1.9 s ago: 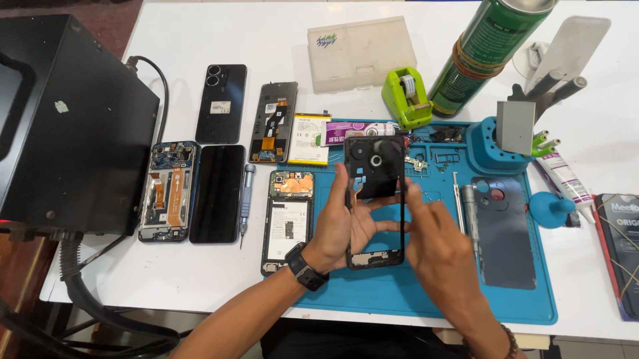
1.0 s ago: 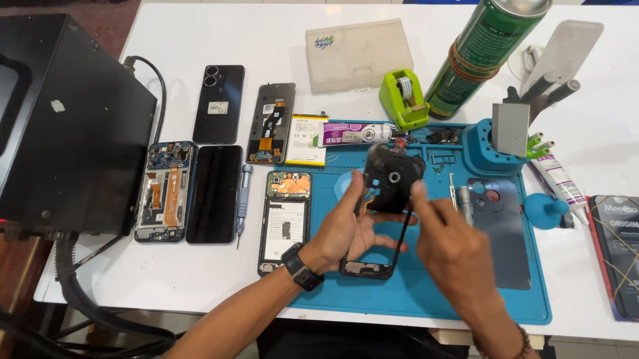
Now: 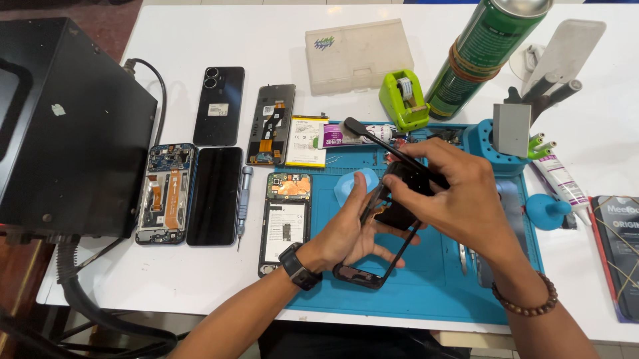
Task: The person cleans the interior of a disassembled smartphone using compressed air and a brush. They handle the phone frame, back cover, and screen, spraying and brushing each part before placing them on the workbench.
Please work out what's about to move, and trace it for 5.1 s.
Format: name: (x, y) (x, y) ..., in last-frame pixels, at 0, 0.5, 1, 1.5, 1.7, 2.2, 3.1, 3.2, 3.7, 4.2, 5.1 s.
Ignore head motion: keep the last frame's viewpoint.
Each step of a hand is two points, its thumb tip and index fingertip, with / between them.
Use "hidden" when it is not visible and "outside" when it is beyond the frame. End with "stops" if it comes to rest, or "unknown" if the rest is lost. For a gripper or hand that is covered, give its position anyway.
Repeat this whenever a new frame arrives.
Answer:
black cleaning brush: (396, 155) (389, 172) (401, 178) (468, 138) (435, 158) (386, 190) (412, 181) (402, 191) (396, 200) (437, 151) (433, 145)
left hand: (355, 172)/(415, 192) (356, 171)/(414, 192) (360, 173)/(411, 191) (351, 167)/(412, 187) (357, 172)/(411, 191) (368, 184)/(408, 194) (365, 178)/(411, 195) (364, 183)/(406, 194) (364, 174)/(411, 190) (367, 175)/(414, 193) (372, 179)/(412, 196)
right hand: (391, 181)/(398, 149) (389, 185)/(396, 166) (390, 191)/(397, 172) (425, 158)/(435, 156) (400, 176)/(416, 162) (386, 188)/(400, 179) (387, 188)/(413, 179) (385, 194)/(412, 184) (387, 196)/(402, 184) (393, 180)/(422, 163) (392, 188)/(407, 169)

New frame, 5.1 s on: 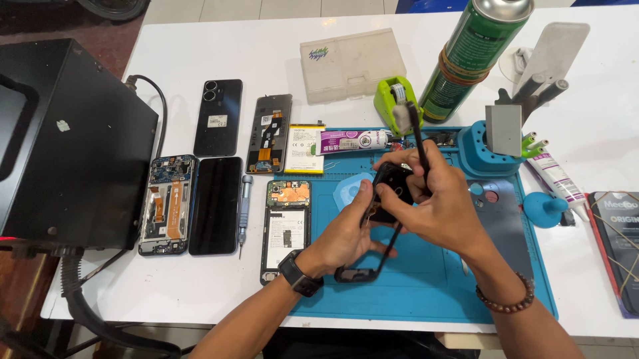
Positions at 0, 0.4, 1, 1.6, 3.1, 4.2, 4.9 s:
black phone mid-frame: (379, 219) (378, 221) (381, 223) (382, 223) (352, 197) (366, 206) (367, 203)
black cleaning brush: (419, 148) (427, 147) (437, 142) (467, 132) (418, 179) (437, 170) (431, 201)
left hand: (363, 182)/(404, 198) (362, 182)/(407, 202) (366, 183)/(411, 202) (362, 178)/(411, 194) (310, 156)/(343, 127) (329, 161)/(391, 165) (328, 168)/(373, 153)
right hand: (382, 191)/(396, 172) (385, 182)/(407, 174) (391, 178)/(425, 176) (446, 151)/(450, 158) (429, 170)/(441, 176) (408, 190)/(411, 144) (401, 191)/(408, 158)

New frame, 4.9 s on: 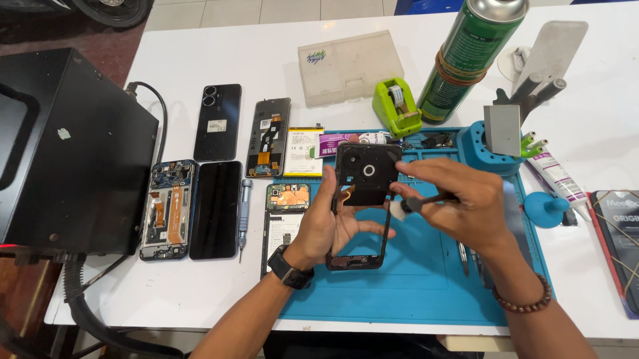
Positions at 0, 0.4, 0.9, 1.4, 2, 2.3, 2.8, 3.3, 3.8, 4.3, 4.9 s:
black cleaning brush: (427, 200) (388, 205) (453, 140) (445, 156) (459, 151) (456, 148) (446, 163) (438, 168) (426, 167) (423, 162) (405, 184)
left hand: (324, 169)/(369, 153) (331, 167)/(386, 169) (331, 167)/(386, 166) (337, 168)/(384, 158) (336, 168)/(391, 169) (335, 165)/(387, 164) (337, 167)/(391, 166) (334, 167)/(386, 164) (334, 165)/(392, 170) (340, 167)/(393, 169) (339, 164)/(398, 175)
right hand: (398, 191)/(403, 158) (405, 168)/(409, 163) (430, 142)/(433, 137) (413, 154)/(406, 150) (413, 163)/(403, 147) (405, 180)/(401, 146) (408, 166)/(402, 146) (394, 188)/(397, 142) (384, 191)/(396, 143) (381, 192)/(391, 152) (380, 214)/(384, 156)

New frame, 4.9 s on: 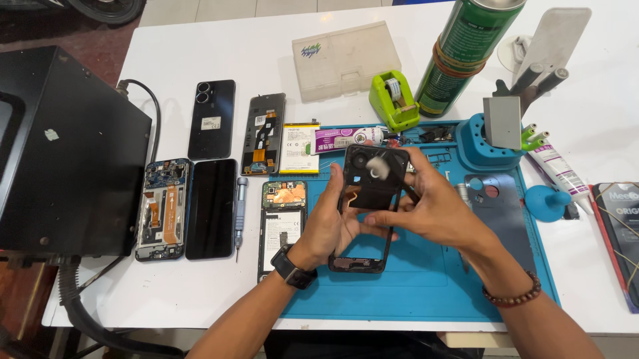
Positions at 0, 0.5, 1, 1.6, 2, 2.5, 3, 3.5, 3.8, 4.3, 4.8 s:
black phone mid-frame: (368, 206) (365, 205) (366, 206) (408, 175) (420, 175) (389, 163) (332, 180) (335, 194) (308, 208) (277, 233) (279, 232)
black cleaning brush: (401, 182) (409, 175) (409, 180) (475, 119) (483, 119) (488, 182) (460, 216) (428, 216) (367, 208) (311, 222) (315, 219)
left hand: (334, 164)/(395, 173) (329, 165)/(389, 171) (330, 166)/(388, 171) (361, 179)/(374, 156) (390, 202)/(400, 195) (368, 190)/(377, 186) (308, 207)/(320, 200) (309, 218)/(320, 207) (278, 230)/(289, 216) (252, 252)/(251, 238) (246, 237)/(239, 218)
right hand: (377, 214)/(381, 154) (379, 212)/(378, 160) (379, 204)/(380, 149) (437, 132)/(430, 136) (459, 132)/(448, 142) (474, 191)/(479, 179) (440, 218)/(456, 194) (417, 219)/(414, 209) (345, 218)/(342, 208) (303, 240)/(308, 239) (312, 217)/(313, 215)

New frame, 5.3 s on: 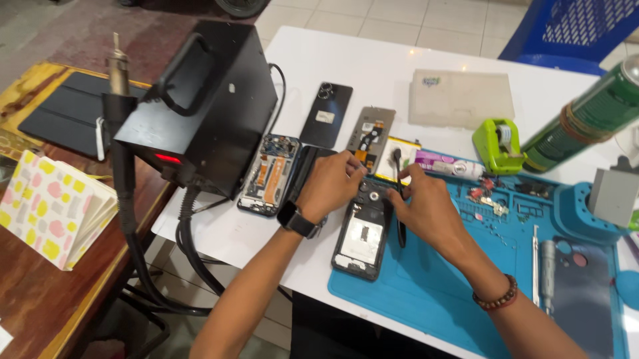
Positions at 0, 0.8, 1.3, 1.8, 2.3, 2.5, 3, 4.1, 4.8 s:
black phone back cover with sticker: (326, 115) (333, 100) (406, 96) (456, 161) (386, 108) (344, 93) (335, 108) hidden hidden
phone screen with orange flex cable: (370, 140) (370, 140) (370, 140) (370, 140) (370, 140) (370, 140) (370, 140) (338, 100) (339, 113)
left hand: (361, 168)/(354, 166) (329, 109)/(320, 111) (392, 144)/(393, 117) (424, 187)/(413, 152) (353, 137)/(361, 125) (325, 114)/(321, 102) (315, 123)/(313, 117) (316, 114)/(317, 105) (326, 121)/(324, 113)
right hand: (390, 194)/(402, 179) (341, 120)/(351, 117) (413, 107)/(405, 86) (474, 170)/(456, 149) (403, 119)/(416, 102) (355, 98)/(369, 88) (364, 105)/(375, 99) (358, 93)/(365, 85) (365, 118)/(363, 113)

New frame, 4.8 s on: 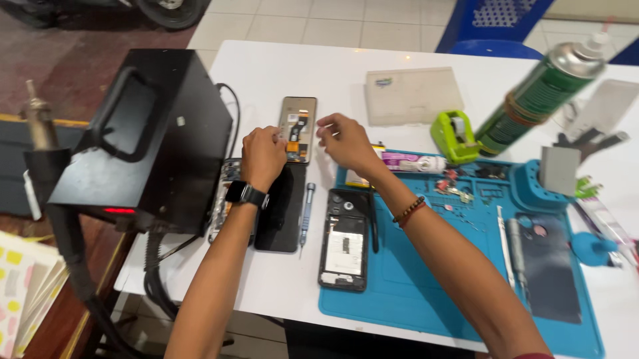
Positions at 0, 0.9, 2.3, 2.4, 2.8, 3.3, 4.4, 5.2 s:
black phone mid-frame: (345, 238) (345, 238) (341, 233) (342, 232) (342, 233) (374, 238) (572, 275) (565, 279)
black cleaning brush: (373, 214) (373, 214) (374, 208) (376, 211) (382, 228) (384, 209) stops
opened phone body with white battery: (344, 245) (344, 245) (340, 243) (340, 242) (341, 243) (371, 250) (571, 283) (562, 288)
left hand: (285, 140)/(281, 132) (394, 280)/(342, 231) (364, 279)/(310, 236) (362, 278)/(310, 235) (363, 278)/(305, 235) (398, 289)/(338, 236) (575, 345)/(551, 268) (416, 246)/(388, 217)
right hand: (324, 133)/(321, 127) (516, 270)/(531, 253) (371, 228)/(379, 200) (374, 229)/(380, 201) (379, 248)/(383, 217) (401, 249)/(393, 233) (583, 284)/(579, 257) (563, 271)/(568, 248)

